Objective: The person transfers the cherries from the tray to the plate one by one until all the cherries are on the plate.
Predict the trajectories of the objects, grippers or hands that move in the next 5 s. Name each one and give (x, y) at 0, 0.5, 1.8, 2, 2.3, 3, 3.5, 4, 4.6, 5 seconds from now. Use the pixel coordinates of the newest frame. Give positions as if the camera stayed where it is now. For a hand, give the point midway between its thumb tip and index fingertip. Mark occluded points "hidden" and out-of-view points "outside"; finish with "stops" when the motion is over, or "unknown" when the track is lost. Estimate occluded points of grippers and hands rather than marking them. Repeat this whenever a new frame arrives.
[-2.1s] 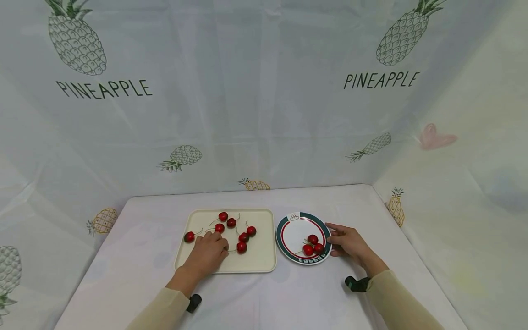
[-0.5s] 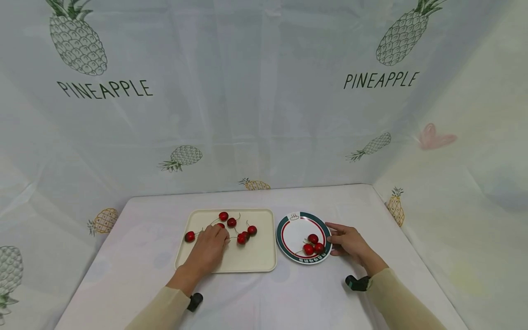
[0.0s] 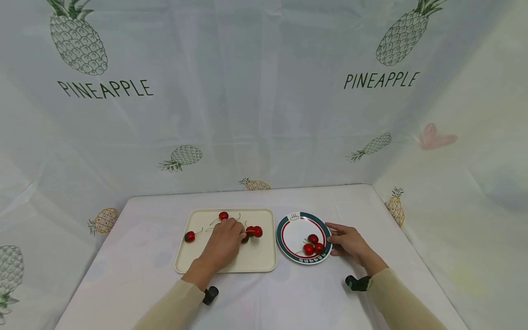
red cherry: (257, 232) (279, 232) (302, 241) stops
left hand: (243, 239) (266, 237) (290, 250) (291, 250) (292, 249) (292, 250) (293, 250) (286, 243) (241, 224) (234, 228)

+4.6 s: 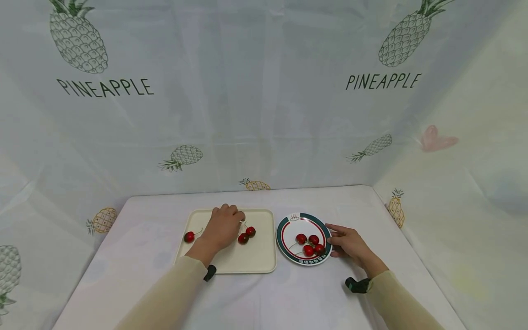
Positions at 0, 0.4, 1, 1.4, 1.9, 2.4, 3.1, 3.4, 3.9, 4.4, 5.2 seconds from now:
red cherry: (243, 238) (243, 238) (243, 238) (243, 238) (244, 237) (245, 236) (242, 231) (245, 228) (255, 229) (269, 232) (297, 245)
left hand: (241, 225) (234, 229) (234, 234) (232, 237) (228, 243) (230, 243) (226, 240) (228, 239) (237, 239) (253, 241) (283, 248)

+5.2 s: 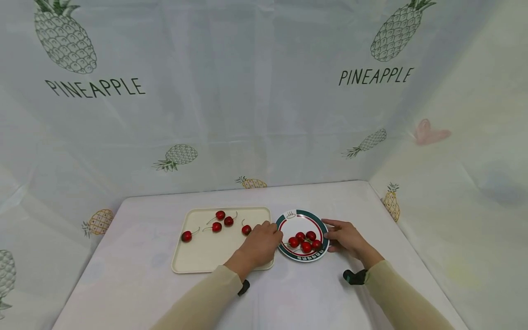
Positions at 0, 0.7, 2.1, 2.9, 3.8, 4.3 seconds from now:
left hand: (280, 246) (284, 245) (285, 245) (247, 222) (239, 227) (233, 233)

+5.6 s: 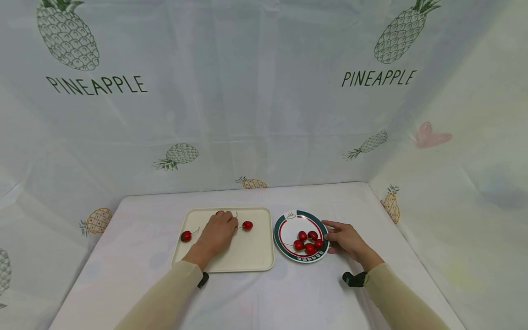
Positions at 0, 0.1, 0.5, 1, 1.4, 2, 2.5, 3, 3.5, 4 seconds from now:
red cherry: (248, 225) (248, 225) (251, 220) (255, 219) (267, 222) (284, 228) (290, 233) (293, 235) (296, 235) (297, 235)
left hand: (234, 231) (235, 230) (237, 227) (241, 225) (253, 228) (271, 232) (279, 235) (283, 237) (287, 238) (287, 241)

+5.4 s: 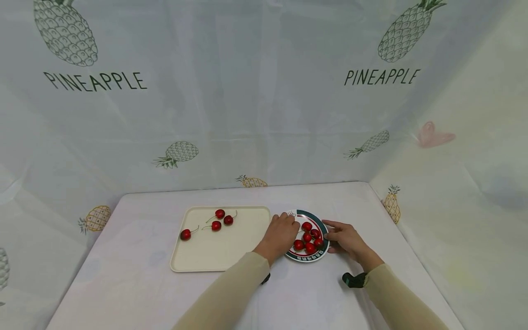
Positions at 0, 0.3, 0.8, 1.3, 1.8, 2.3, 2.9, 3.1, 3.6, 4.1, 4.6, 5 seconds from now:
left hand: (297, 232) (295, 232) (295, 233) (284, 230) (261, 229) (234, 232) (206, 229) (204, 230) (201, 231) (202, 230) (203, 229) (210, 228)

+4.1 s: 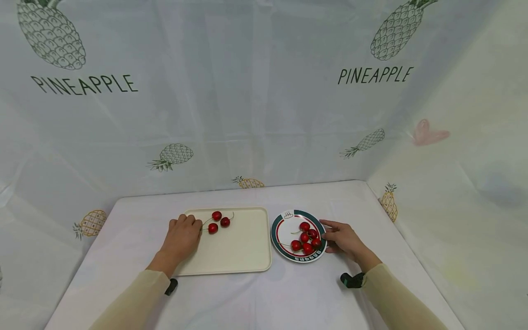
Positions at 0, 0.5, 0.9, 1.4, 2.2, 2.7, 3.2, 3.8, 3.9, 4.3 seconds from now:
red cherry: (213, 228) (214, 226) (220, 224) (227, 221) (258, 221) (281, 220) (289, 219) (292, 219) (293, 220) (297, 220)
left hand: (198, 233) (199, 231) (205, 230) (212, 228) (245, 226) (270, 222) (278, 220) (282, 222) (283, 222) (287, 223)

